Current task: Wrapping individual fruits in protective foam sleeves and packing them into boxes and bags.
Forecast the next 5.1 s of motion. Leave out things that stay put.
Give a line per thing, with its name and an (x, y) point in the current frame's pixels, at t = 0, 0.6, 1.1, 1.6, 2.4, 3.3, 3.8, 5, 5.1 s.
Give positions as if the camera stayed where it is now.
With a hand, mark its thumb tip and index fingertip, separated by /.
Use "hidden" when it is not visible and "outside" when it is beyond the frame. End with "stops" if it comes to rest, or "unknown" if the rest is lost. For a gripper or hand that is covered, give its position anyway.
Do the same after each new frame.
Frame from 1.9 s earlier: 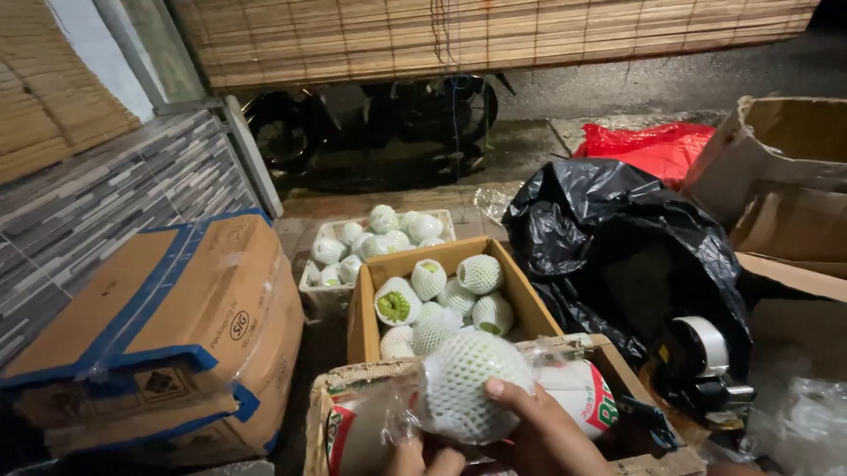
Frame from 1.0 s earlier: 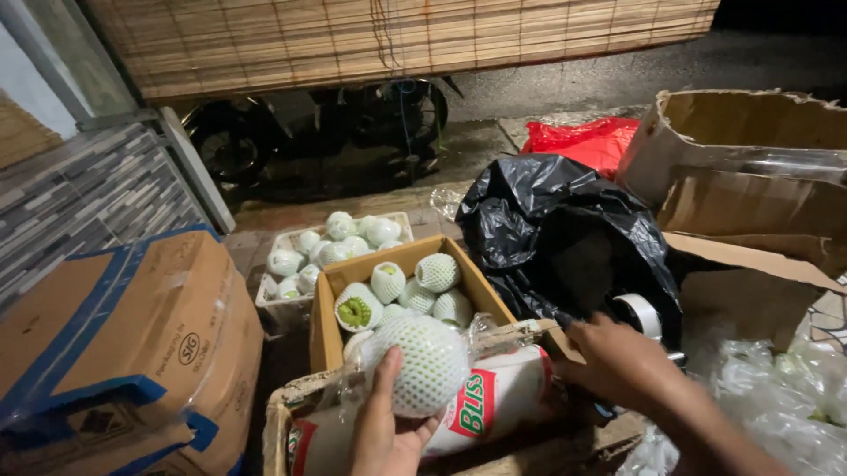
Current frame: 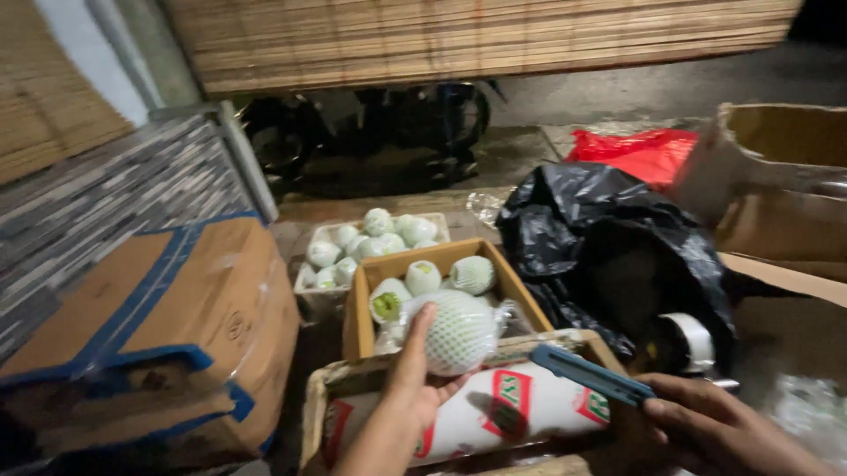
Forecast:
guava in white foam net and cling film: (451, 333) (450, 320) (449, 330) (440, 329) (462, 320) (451, 324) (431, 320) (423, 293) (429, 300)
blue utility knife: (592, 376) (527, 401) (470, 302) (464, 297) (519, 363) (488, 373) (632, 351) (632, 363) (627, 371)
left hand: (430, 307)/(442, 324) (430, 278)/(440, 326) (427, 304)/(407, 340) (430, 388)/(409, 292) (448, 356)/(463, 285) (445, 355)/(454, 292) (424, 351)/(431, 284) (430, 328)/(390, 261) (436, 327)/(403, 267)
right hand: (654, 407)/(632, 390) (571, 418)/(569, 420) (506, 323)/(498, 325) (493, 318)/(492, 332) (571, 382)/(547, 370) (535, 407)/(505, 366) (712, 385)/(667, 348) (665, 381)/(671, 391) (645, 391)/(655, 391)

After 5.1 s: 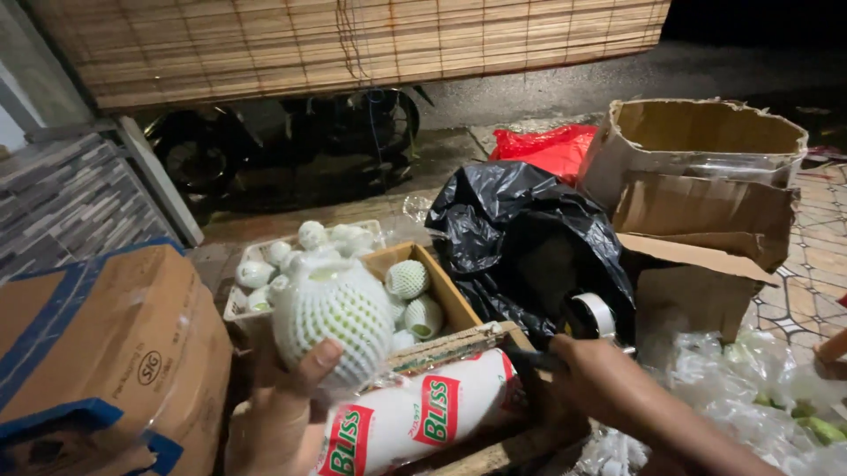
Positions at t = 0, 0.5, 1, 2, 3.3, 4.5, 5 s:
guava in white foam net and cling film: (333, 321) (387, 373) (453, 376) (471, 376) (434, 410) (438, 424) (456, 423)
blue utility knife: (540, 360) (546, 379) (558, 416) stops
left hand: (336, 349)/(307, 290) (326, 376)/(400, 347) (391, 372)/(400, 386) (371, 373)/(377, 358) (362, 372)/(374, 359) (374, 382)/(386, 368) (439, 436)/(430, 388)
right hand: (558, 376)/(567, 374) (508, 337)/(490, 332) (494, 346)/(438, 351) (461, 426)/(489, 325) (443, 468)/(448, 360) (442, 473)/(436, 375) (462, 469)/(442, 363)

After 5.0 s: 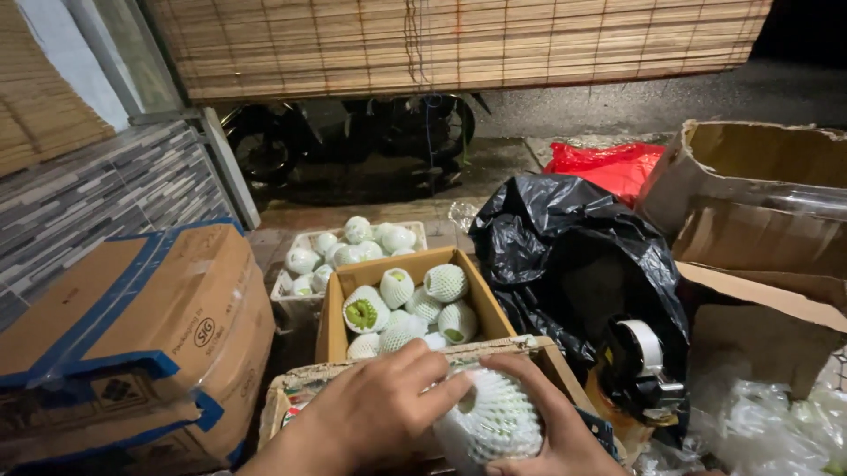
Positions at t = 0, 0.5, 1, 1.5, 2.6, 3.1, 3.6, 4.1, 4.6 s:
guava in white foam net and cling film: (487, 420) (471, 406) (499, 422) (479, 394) (463, 440) (464, 422) (478, 457) (480, 402) (593, 390)
left hand: (469, 430)/(465, 383) (427, 355)/(443, 342) (434, 354)/(460, 358) (415, 344)/(424, 334) (425, 403)/(444, 401) (445, 383)/(455, 374) (452, 419)/(464, 400) (460, 413)/(481, 403) (594, 426)/(535, 360)
right hand: (488, 465)/(479, 362) outside/(506, 359) (555, 370)/(468, 355) (462, 454)/(495, 344) (498, 361)/(454, 364) (524, 395)/(504, 389) outside/(442, 408) (470, 452)/(512, 361) (626, 456)/(668, 372)

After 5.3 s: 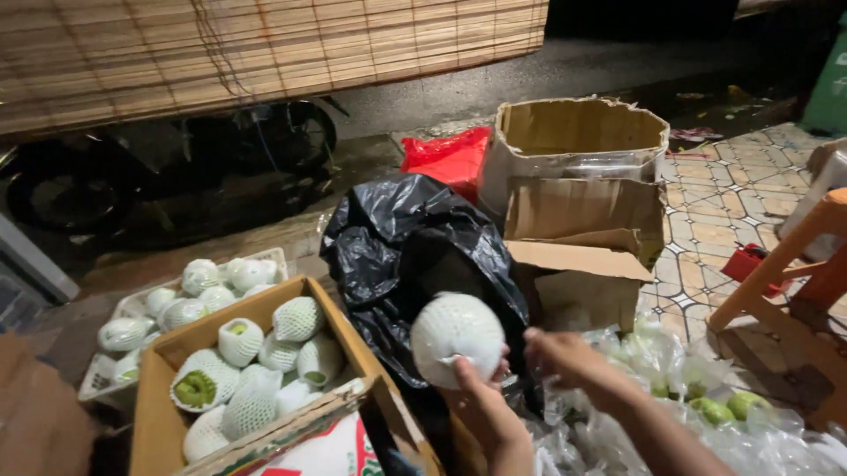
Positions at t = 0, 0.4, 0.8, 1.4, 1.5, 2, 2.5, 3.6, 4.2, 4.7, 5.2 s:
guava in white foam net and cling film: (457, 340) (423, 325) (430, 328) (441, 308) (443, 307) (440, 307) (460, 306) (494, 343) (510, 341) (508, 341) (556, 348)
left hand: (460, 362)/(444, 350) (430, 342)/(419, 338) (435, 340)/(416, 346) (449, 320)/(418, 318) (452, 320)/(418, 317) (448, 317)/(417, 320) (475, 318)/(423, 310) (523, 371)/(457, 334) (501, 361)/(464, 328) (533, 364)/(466, 329) (548, 380)/(487, 322)
right hand: (531, 331)/(524, 359) (494, 350)/(500, 379) (497, 350)/(494, 377) (501, 354)/(496, 378) (504, 362)/(500, 384) (514, 398)/(510, 417) (529, 392)/(528, 403) (518, 369)/(503, 299) (540, 353)/(533, 304) (559, 342)/(539, 325) (599, 341)/(538, 310)

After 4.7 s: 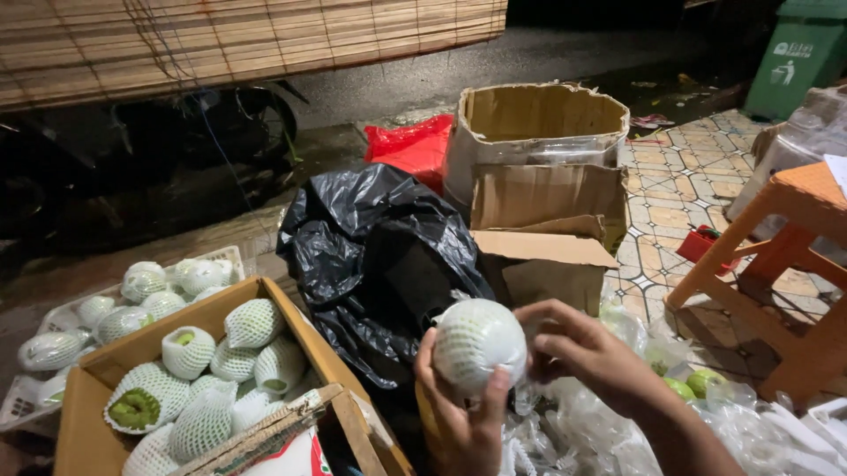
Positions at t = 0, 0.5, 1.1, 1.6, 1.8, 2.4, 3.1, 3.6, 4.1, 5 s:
guava in white foam net and cling film: (479, 346) (530, 357) (499, 356) (487, 365) (482, 337) (471, 339) (464, 329) (456, 336) (469, 345) (447, 359)
left hand: (506, 372)/(433, 336) (523, 396)/(454, 334) (447, 385)/(450, 390) (418, 366)/(432, 358) (412, 354)/(417, 347) (421, 348)/(437, 335) (397, 297)/(409, 284) (406, 306)/(413, 304) (404, 293)/(418, 274) (396, 306)/(401, 290)
right hand: (533, 345)/(511, 326) (577, 348)/(509, 312) (539, 357)/(492, 293) (521, 367)/(479, 301) (506, 343)/(480, 286) (492, 329)/(470, 291) (490, 309)/(445, 285) (488, 300)/(437, 303) (530, 295)/(440, 311) (497, 318)/(430, 327)

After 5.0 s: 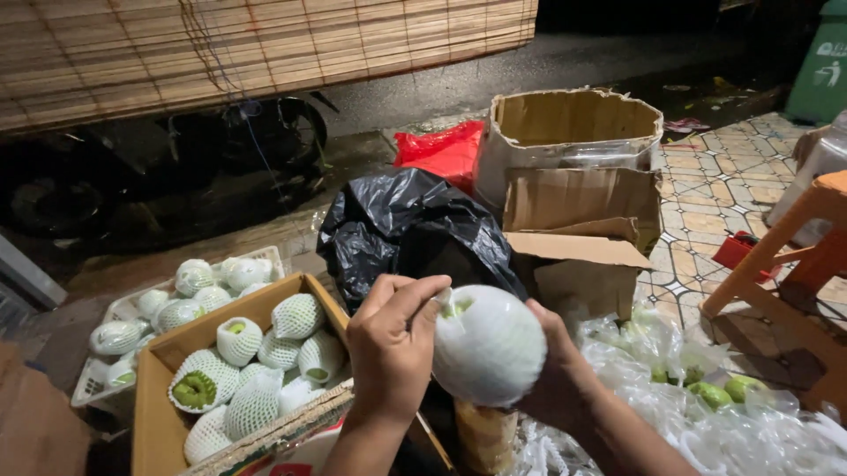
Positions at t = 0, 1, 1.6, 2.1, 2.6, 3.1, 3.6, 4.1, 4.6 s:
guava in white foam net and cling film: (486, 345) (501, 339) (498, 353) (479, 351) (489, 316) (550, 303) (500, 311) (442, 309) (460, 301)
left hand: (440, 293)/(445, 278) (461, 299)/(458, 283) (454, 311)/(451, 304) (448, 309)/(443, 300) (453, 328)/(453, 313) (542, 318)/(491, 313) (491, 329)/(478, 317) (439, 330)/(421, 321) (468, 318)/(444, 317)
right hand: (532, 309)/(466, 318) (541, 299)/(488, 312) (543, 309)/(496, 308) (518, 306)/(451, 330) (526, 323)/(506, 278) (554, 344)/(575, 306) (563, 302)/(541, 316) (494, 363)/(492, 373) (507, 352)/(503, 373)

